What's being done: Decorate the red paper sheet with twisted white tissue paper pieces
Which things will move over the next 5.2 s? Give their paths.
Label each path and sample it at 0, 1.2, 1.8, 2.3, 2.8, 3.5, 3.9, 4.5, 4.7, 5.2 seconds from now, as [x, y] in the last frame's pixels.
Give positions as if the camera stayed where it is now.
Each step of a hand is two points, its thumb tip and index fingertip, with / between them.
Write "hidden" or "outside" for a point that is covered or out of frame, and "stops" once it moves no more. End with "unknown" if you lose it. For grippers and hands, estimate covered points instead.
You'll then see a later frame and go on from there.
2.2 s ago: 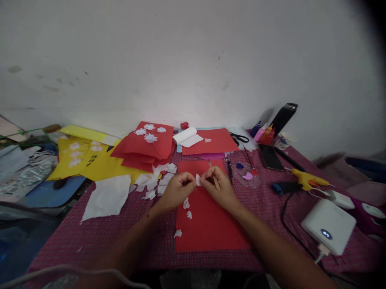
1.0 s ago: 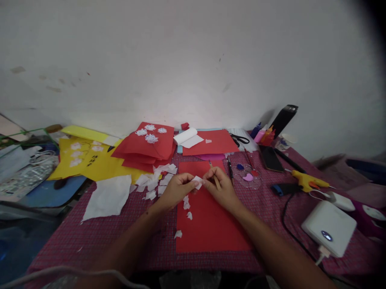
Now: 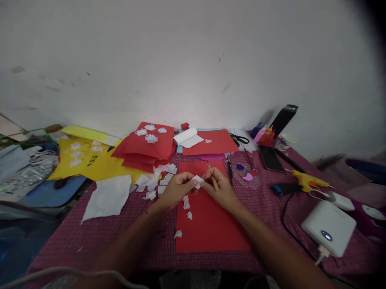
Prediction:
wooden pen: [213, 179] [213, 179] [213, 179] [210, 182] [215, 178] [218, 176] [218, 175] [207, 182] [207, 185] [214, 180]
white tissue piece: [198, 181] [198, 182] [199, 180] [199, 182] [198, 182] [197, 180] [185, 174] [187, 179] stops
white tissue piece: hidden hidden hidden hidden hidden hidden [204, 179] [198, 195] [199, 196] [201, 168]
left hand: [197, 181]/[197, 184] [198, 181]/[197, 184] [198, 185]/[200, 185] [197, 184]/[199, 187] [195, 179]/[195, 183] [190, 179]/[192, 183] [178, 171]/[179, 175] [185, 179]/[184, 182] [185, 179]/[186, 182] [184, 176]/[183, 177]
right hand: [202, 183]/[209, 180] [201, 182]/[209, 180] [202, 183]/[208, 181] [200, 186]/[205, 185] [204, 182]/[210, 179] [210, 179]/[213, 176] [209, 179]/[213, 176] [205, 191]/[205, 189] [203, 191]/[204, 190] [211, 176]/[202, 177]

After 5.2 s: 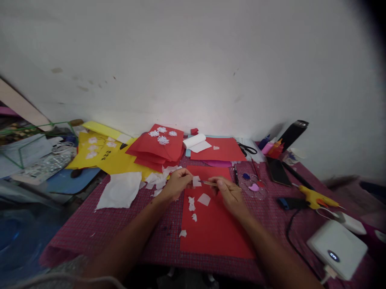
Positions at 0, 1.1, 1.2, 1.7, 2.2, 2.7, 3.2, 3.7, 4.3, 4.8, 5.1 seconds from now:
wooden pen: [222, 185] [221, 182] [221, 182] [221, 178] [220, 179] [220, 179] [220, 179] [230, 173] [223, 176] stops
white tissue piece: [197, 181] [200, 182] [200, 182] [203, 185] [203, 187] [203, 186] [203, 187] [192, 201] stops
left hand: [192, 179]/[191, 179] [200, 180]/[198, 178] [201, 181]/[199, 178] [204, 187]/[203, 181] [206, 189]/[205, 185] [205, 189]/[206, 186] [203, 187]/[204, 189] [198, 192]/[198, 196] [196, 182]/[198, 181] [196, 185]/[201, 182] [195, 188]/[202, 182]
right hand: [219, 181]/[210, 181] [217, 177]/[212, 180] [217, 177]/[212, 181] [214, 179]/[211, 183] [214, 180]/[213, 182] [216, 179]/[214, 187] [216, 179]/[215, 186] [224, 173]/[221, 172] [220, 174]/[214, 179] [217, 178]/[212, 176] [219, 176]/[214, 180]

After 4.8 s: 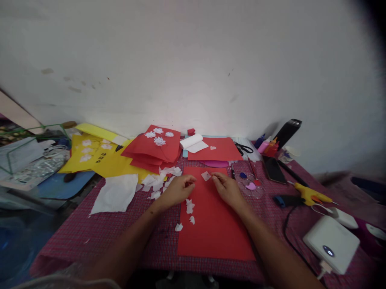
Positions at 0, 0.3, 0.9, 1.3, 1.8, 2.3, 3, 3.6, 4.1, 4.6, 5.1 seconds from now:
wooden pen: [222, 177] [221, 178] [221, 179] [211, 181] [213, 184] [214, 183] [213, 182] [215, 179] stops
white tissue piece: [206, 176] [206, 176] [200, 186] [201, 186] [198, 190] [192, 178] [192, 178] [196, 181] [200, 186] stops
left hand: [193, 185]/[198, 182] [192, 189]/[199, 183] [192, 189]/[199, 187] [193, 191]/[199, 192] [201, 192]/[202, 184] [194, 178]/[195, 177] [196, 179]/[197, 176] [199, 182]/[201, 181] [202, 188]/[204, 190] [200, 187]/[201, 193] [200, 187]/[201, 193]
right hand: [214, 178]/[209, 176] [216, 176]/[211, 180] [215, 178]/[210, 177] [209, 185]/[206, 183] [205, 189]/[205, 188] [215, 185]/[207, 179] [213, 181]/[205, 179] [214, 176]/[208, 178] [211, 177]/[208, 178] [210, 180]/[208, 184] [216, 177]/[212, 179]

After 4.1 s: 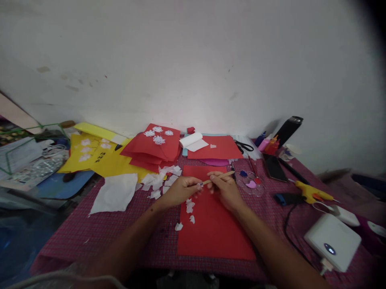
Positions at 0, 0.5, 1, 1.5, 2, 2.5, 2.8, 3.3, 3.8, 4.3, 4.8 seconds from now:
wooden pen: [218, 177] [217, 179] [217, 177] [222, 175] [211, 183] stops
white tissue piece: [200, 185] [199, 186] [199, 186] [181, 206] stops
left hand: [201, 187]/[204, 189] [200, 186]/[201, 192] [200, 186]/[201, 191] [187, 189]/[183, 196] [167, 185]/[167, 188] [164, 197]/[169, 190] [163, 197]/[167, 190] [163, 196]/[168, 191] [163, 191]/[165, 193] [162, 192]/[164, 194] [166, 178]/[168, 178]
right hand: [211, 176]/[208, 177] [210, 178]/[208, 183] [216, 175]/[212, 178] [220, 172]/[217, 176] [209, 181]/[206, 185] [207, 184]/[204, 188] [207, 183]/[204, 188] [207, 184]/[205, 187] stops

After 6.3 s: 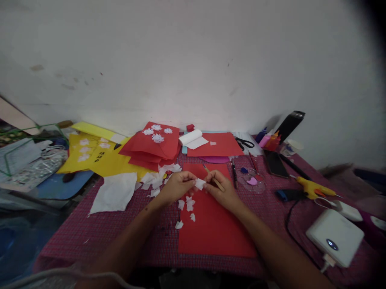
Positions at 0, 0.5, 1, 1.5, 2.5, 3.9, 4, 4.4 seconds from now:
wooden pen: [215, 180] [212, 187] [212, 178] [211, 182] [216, 176] stops
white tissue piece: [200, 184] [192, 176] [190, 175] [192, 174] [196, 179] stops
white tissue piece: hidden [201, 201] [196, 218] stops
left hand: [197, 182]/[197, 182] [190, 176]/[190, 175] [191, 176]/[190, 175] [193, 175]/[193, 175] [197, 179]/[197, 177] [198, 182]/[201, 179] [198, 180]/[201, 179] [200, 183]/[199, 182]
right hand: [205, 185]/[209, 182] [205, 198]/[207, 192] [217, 179]/[207, 174] [210, 183]/[201, 178] [213, 175]/[208, 175] [213, 173]/[209, 176] [215, 173]/[210, 175] [212, 175]/[208, 175]

